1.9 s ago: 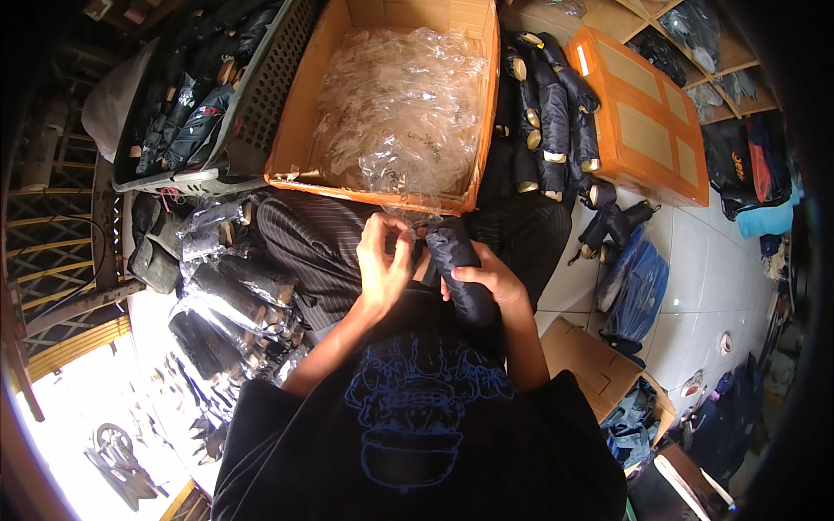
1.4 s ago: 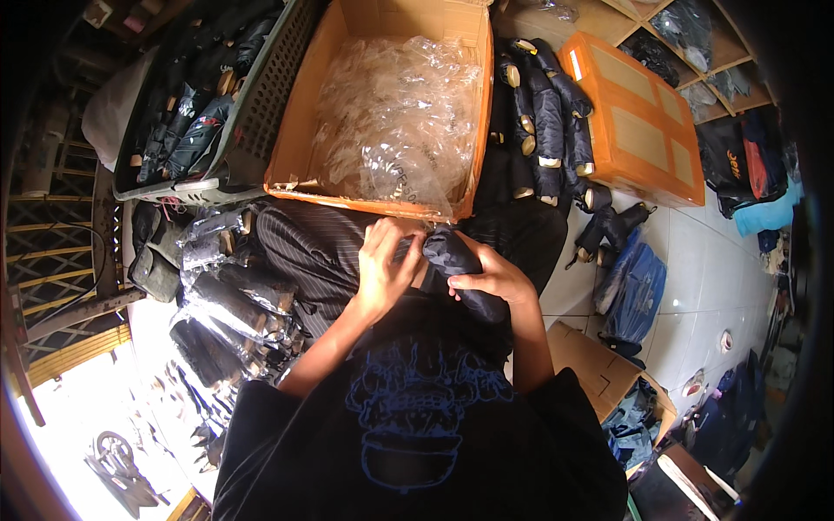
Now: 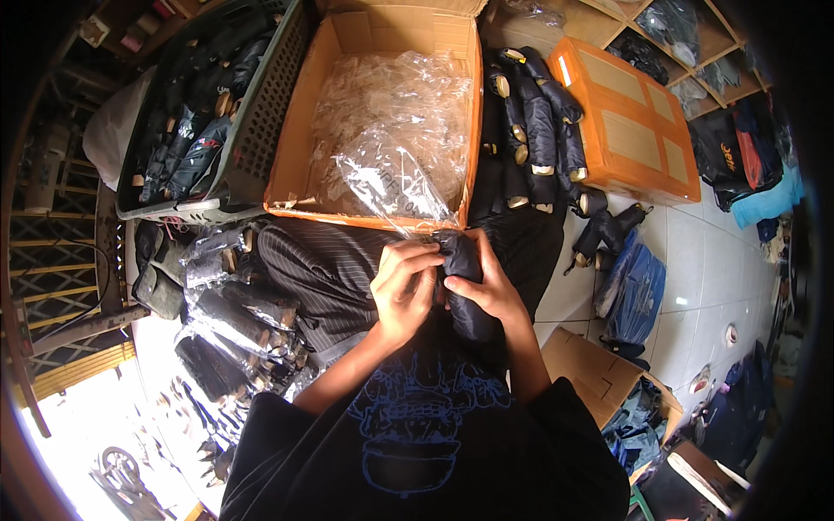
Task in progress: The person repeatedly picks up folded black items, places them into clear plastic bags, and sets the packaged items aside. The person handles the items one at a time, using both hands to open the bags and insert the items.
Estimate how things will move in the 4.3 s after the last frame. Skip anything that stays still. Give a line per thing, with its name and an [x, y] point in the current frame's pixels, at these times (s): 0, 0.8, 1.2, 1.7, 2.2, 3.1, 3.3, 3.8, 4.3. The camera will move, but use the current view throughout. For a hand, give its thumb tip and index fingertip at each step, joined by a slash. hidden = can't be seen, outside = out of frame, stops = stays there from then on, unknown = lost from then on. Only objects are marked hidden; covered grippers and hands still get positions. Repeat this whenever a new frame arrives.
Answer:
folded black umbrella: [465, 287] [439, 296] [425, 253] [390, 232] [308, 268] hidden hidden hidden hidden
clear plastic bag: [395, 195] [374, 183] [393, 205] [378, 215] [304, 263] hidden hidden hidden hidden
clear plastic bag: hidden hidden hidden hidden hidden hidden hidden [390, 192] [404, 203]
left hand: [434, 266]/[439, 261] [437, 256]/[420, 221] [438, 274]/[436, 239] [397, 228]/[399, 218] [313, 281]/[308, 266] [249, 280]/[231, 263] [365, 195]/[362, 176] [383, 195]/[380, 187] [396, 190]/[400, 174]
right hand: [446, 282]/[451, 236] [459, 266]/[419, 253] [463, 287]/[437, 259] [417, 304]/[425, 242] [363, 315]/[364, 274] [419, 238]/[417, 224] [438, 231]/[434, 221] [468, 230]/[466, 223] [431, 163]/[435, 152]

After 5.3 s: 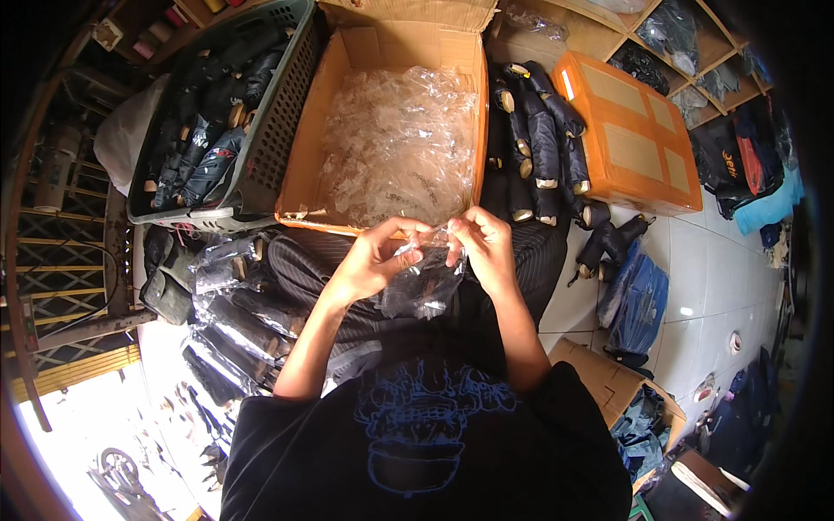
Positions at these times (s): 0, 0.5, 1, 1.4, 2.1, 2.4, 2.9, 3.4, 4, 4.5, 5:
clear plastic bag: [422, 271] [408, 271] [403, 288] [393, 309] [391, 315] [387, 311] [362, 284] [360, 293] [341, 284] stops
folded black umbrella: [545, 146] [545, 146] [545, 146] [545, 146] [545, 146] [545, 146] [540, 147] [511, 185] [458, 205] stops
left hand: [421, 252]/[426, 236] [370, 219]/[390, 225] [401, 239]/[401, 233] [406, 263]/[400, 249] [397, 277]/[397, 268] [387, 267]/[394, 256] [348, 253]/[343, 236] [403, 253]/[407, 240] [442, 267]/[451, 250] [440, 261]/[444, 248] [427, 251]/[432, 240]
right hand: [451, 222]/[453, 236] [419, 265]/[424, 272] [437, 249]/[436, 255] [423, 264]/[422, 265] [409, 273]/[409, 269] [430, 256]/[431, 256] [533, 161]/[558, 157] [519, 198]/[505, 195] [468, 221]/[458, 194] [448, 225]/[457, 199] [446, 221]/[459, 199]

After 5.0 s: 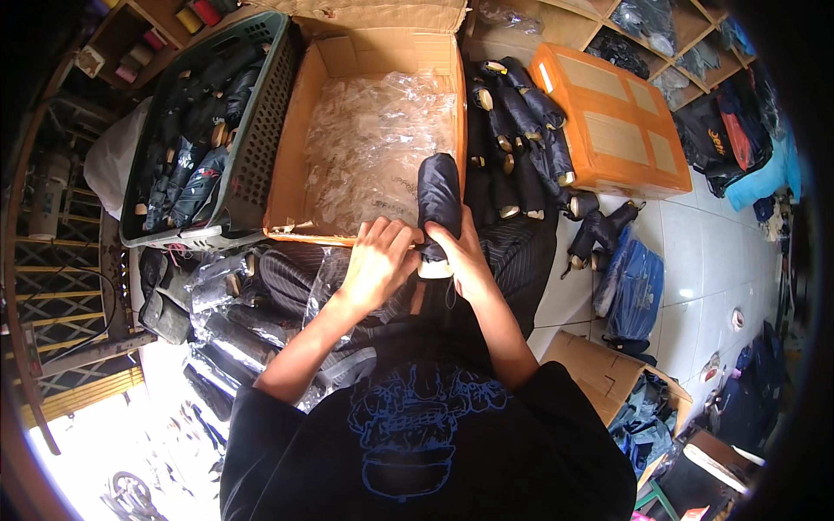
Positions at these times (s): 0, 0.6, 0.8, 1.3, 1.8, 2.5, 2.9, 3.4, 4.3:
folded black umbrella: [439, 212] [446, 205] [433, 209] [430, 212] [433, 205] [433, 207] [432, 209] [432, 212] [404, 218]
left hand: [413, 254]/[416, 243] [407, 255]/[410, 240] [420, 261]/[414, 240] [418, 259]/[423, 248] [415, 252]/[419, 242] [416, 256]/[421, 244] [414, 260]/[421, 247] [421, 267]/[425, 251] [409, 237]/[397, 228]
right hand: [429, 223]/[442, 201] [439, 210]/[449, 193] [442, 207]/[443, 193] [433, 210]/[436, 199] [430, 207]/[441, 191] [429, 208]/[443, 193] [442, 206]/[442, 200] [426, 214]/[434, 206] [428, 217]/[413, 200]

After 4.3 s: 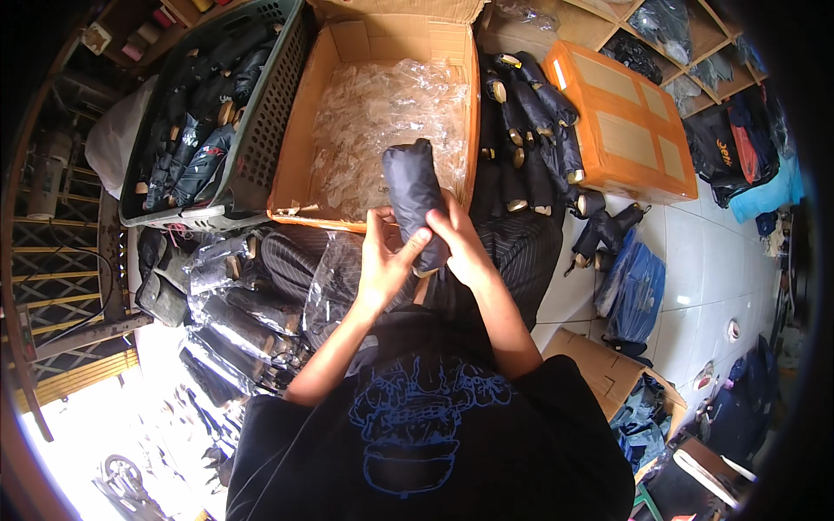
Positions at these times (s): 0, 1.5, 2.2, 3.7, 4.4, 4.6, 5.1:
clear plastic bag: [332, 284] [332, 284] [332, 284] [332, 284] [347, 276] [353, 285] [359, 285]
folded black umbrella: [416, 204] [401, 196] [402, 216] [395, 235] [431, 277] [415, 270] [423, 264]
left hand: [419, 225]/[406, 216] [413, 230]/[371, 181] [401, 249]/[402, 236] [413, 247]/[406, 221] [331, 267]/[329, 270] [343, 272]/[339, 271] [336, 228]/[338, 226]
right hand: [438, 205]/[423, 188] [417, 260]/[424, 228] [410, 253]/[429, 234] [418, 314]/[426, 209] [440, 285]/[410, 257] [429, 276]/[399, 260] [435, 277]/[404, 262]

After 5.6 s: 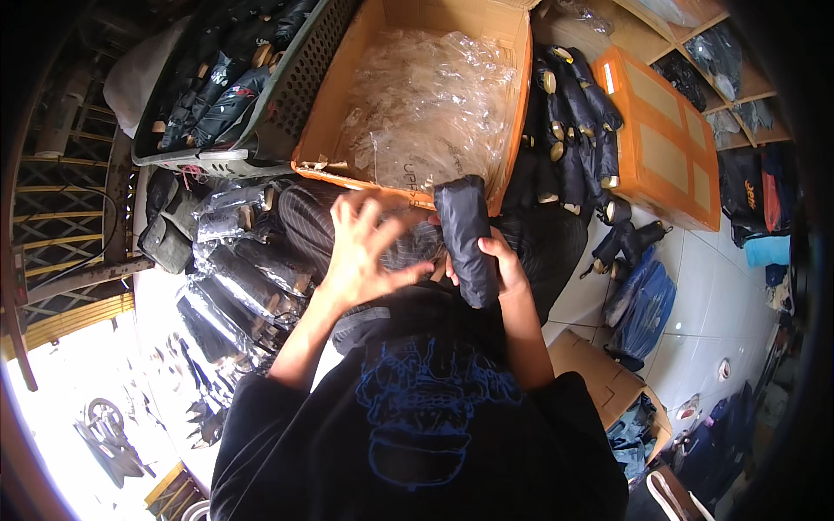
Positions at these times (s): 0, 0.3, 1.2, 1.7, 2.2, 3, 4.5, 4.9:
clear plastic bag: [409, 182] [409, 177] [417, 172] [399, 158] [409, 153] [419, 156] [350, 208] [211, 279]
folded black umbrella: [468, 241] [470, 235] [458, 282] [460, 273] [463, 272] [442, 249] [371, 211] [214, 281]
left hand: [415, 249]/[403, 206] [406, 240]/[405, 234] [424, 228]/[426, 215] [412, 239]/[427, 223] [417, 246]/[439, 229] [442, 215]/[441, 212] [383, 235]/[375, 218] [237, 295]/[223, 298]
right hand: [484, 240]/[444, 227] [486, 234]/[453, 216] [474, 284]/[440, 259] [460, 277]/[457, 228] [461, 269]/[464, 227] [447, 255]/[466, 218] [392, 274]/[419, 259] [381, 268]/[373, 248]

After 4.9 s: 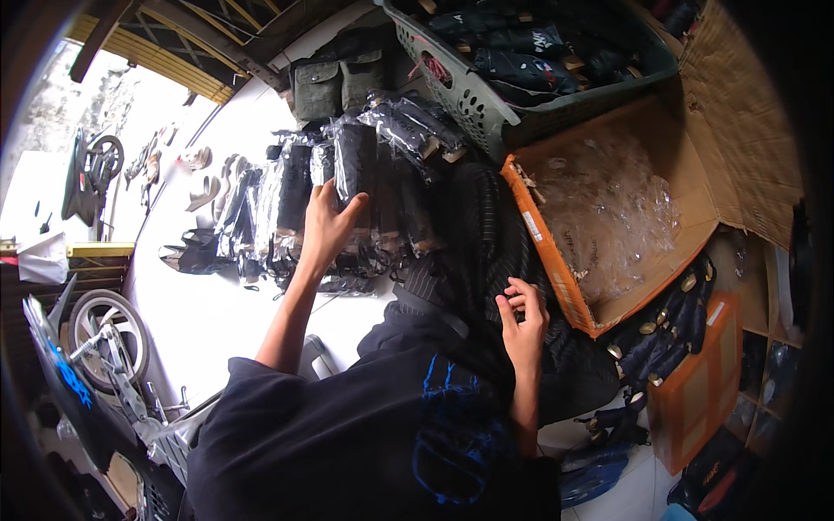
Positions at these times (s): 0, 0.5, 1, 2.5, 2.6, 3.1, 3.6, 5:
folded black umbrella: hidden hidden [629, 345] [648, 319] [652, 323] [655, 315] [652, 308] [639, 310]
left hand: [364, 199]/[343, 186] [351, 195]/[337, 162] [492, 269]/[507, 251] [600, 312]/[608, 284] [608, 313]/[615, 263] [609, 272]/[615, 285] [607, 253]/[610, 271] [607, 267]/[600, 271]
right hand: [500, 298]/[510, 280] [546, 305]/[551, 296] [610, 332]/[621, 344] [551, 344]/[586, 322] [553, 343]/[586, 323] [552, 330]/[606, 319] [559, 339]/[605, 316] [590, 331]/[602, 326]

